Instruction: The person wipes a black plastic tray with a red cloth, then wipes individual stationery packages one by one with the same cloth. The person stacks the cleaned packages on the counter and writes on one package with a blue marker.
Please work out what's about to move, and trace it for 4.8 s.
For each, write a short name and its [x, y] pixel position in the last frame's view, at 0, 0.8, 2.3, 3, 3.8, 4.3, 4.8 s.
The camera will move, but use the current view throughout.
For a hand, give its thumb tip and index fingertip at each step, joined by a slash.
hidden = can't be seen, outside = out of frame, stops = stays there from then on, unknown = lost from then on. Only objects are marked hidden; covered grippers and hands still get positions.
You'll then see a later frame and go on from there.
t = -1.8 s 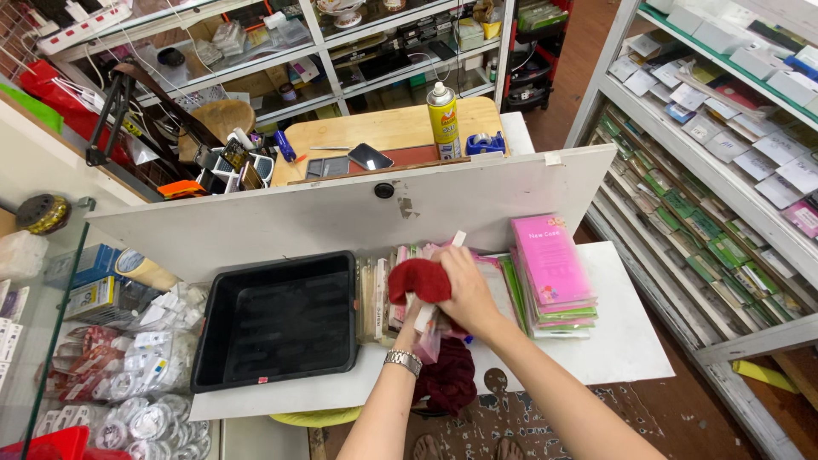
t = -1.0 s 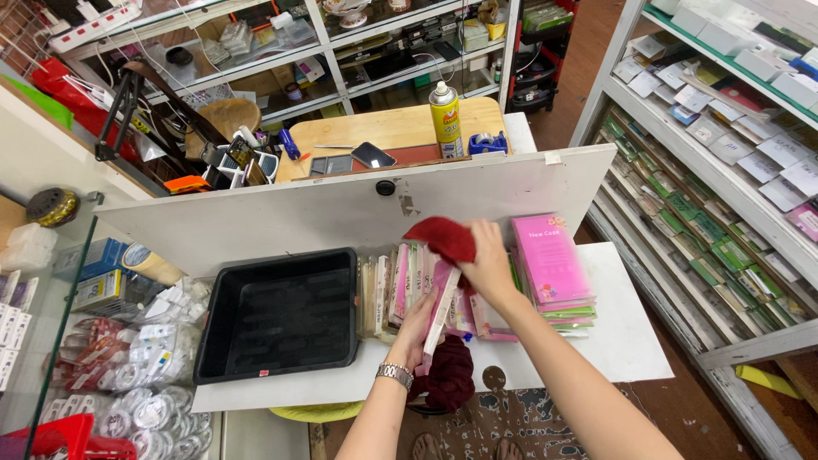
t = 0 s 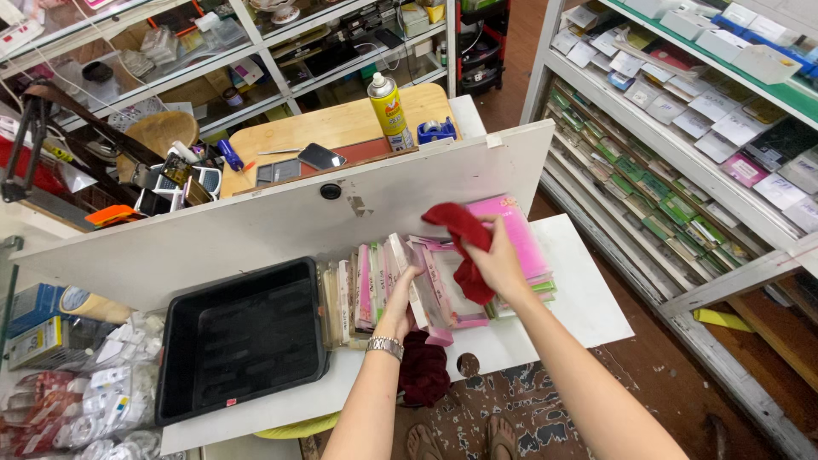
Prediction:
red cloth: [465, 243] [558, 281] stops
flat clear package with white edge: [412, 284] [430, 271] [376, 267] [376, 267] [423, 248] [440, 241] [362, 244]
blue and white marker: hidden hidden [437, 325] [415, 267] [462, 216] [479, 203] [405, 231]
blue marker cap: hidden hidden [429, 337] [399, 295] [429, 275] [429, 272] [341, 283]
left hand: [421, 268]/[429, 270] [437, 268]/[429, 264] [405, 300]/[407, 304] [407, 290]/[396, 295] [440, 277]/[425, 273] [450, 275]/[424, 265] [354, 285]/[345, 276]
right hand: [464, 239]/[477, 220] [495, 245]/[489, 239] [438, 322]/[450, 315] [419, 247]/[415, 256] [473, 195]/[458, 214] [471, 197]/[464, 201] [393, 245]/[385, 225]

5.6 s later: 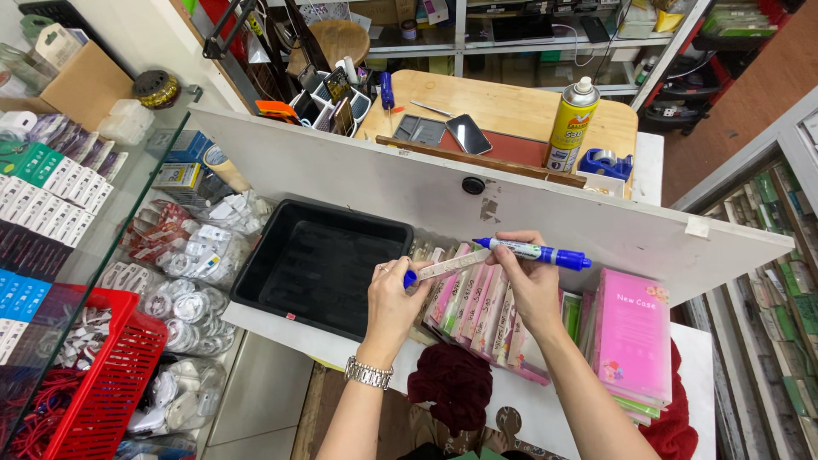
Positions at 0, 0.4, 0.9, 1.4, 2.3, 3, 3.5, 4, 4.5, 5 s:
flat clear package with white edge: [450, 266] [456, 267] [467, 268] [470, 261] [472, 264] [475, 266] stops
blue and white marker: [533, 252] [541, 259] [540, 268] [521, 272] [523, 274] [526, 274] [546, 272] [539, 271] [544, 270] [550, 270]
blue marker cap: [409, 279] [412, 282] [429, 280] [438, 278] stops
left hand: [431, 278]/[424, 272] [432, 279]/[426, 271] [445, 278]/[438, 272] [450, 280]/[444, 268] [453, 279]/[447, 269] stops
right hand: [501, 249]/[501, 238] [506, 251]/[506, 242] [497, 263]/[505, 256] [480, 267]/[488, 260] [482, 269]/[491, 264] [488, 269]/[495, 267] [504, 262]/[511, 259] [499, 264]/[506, 261] [504, 262]/[511, 259] [508, 260]/[515, 260]

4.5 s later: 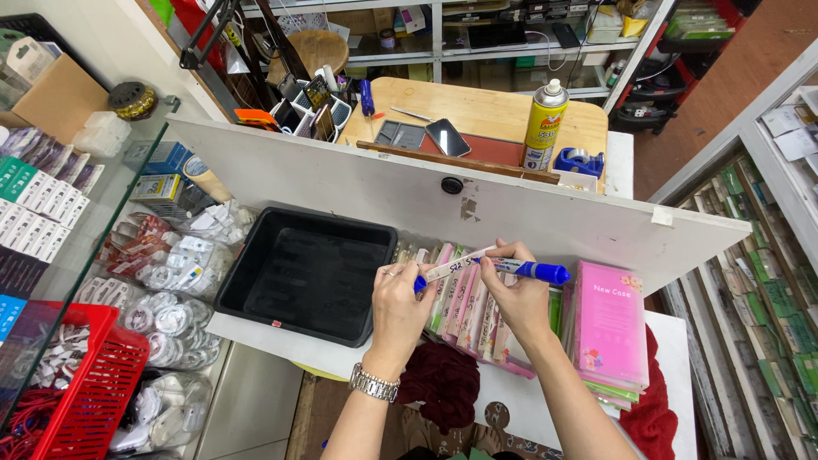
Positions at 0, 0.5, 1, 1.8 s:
blue and white marker: [520, 267] [526, 267] [558, 261] [506, 274]
right hand: [481, 261]/[489, 259] [486, 260]/[493, 259] [534, 238]/[537, 219] [467, 270]/[466, 256]

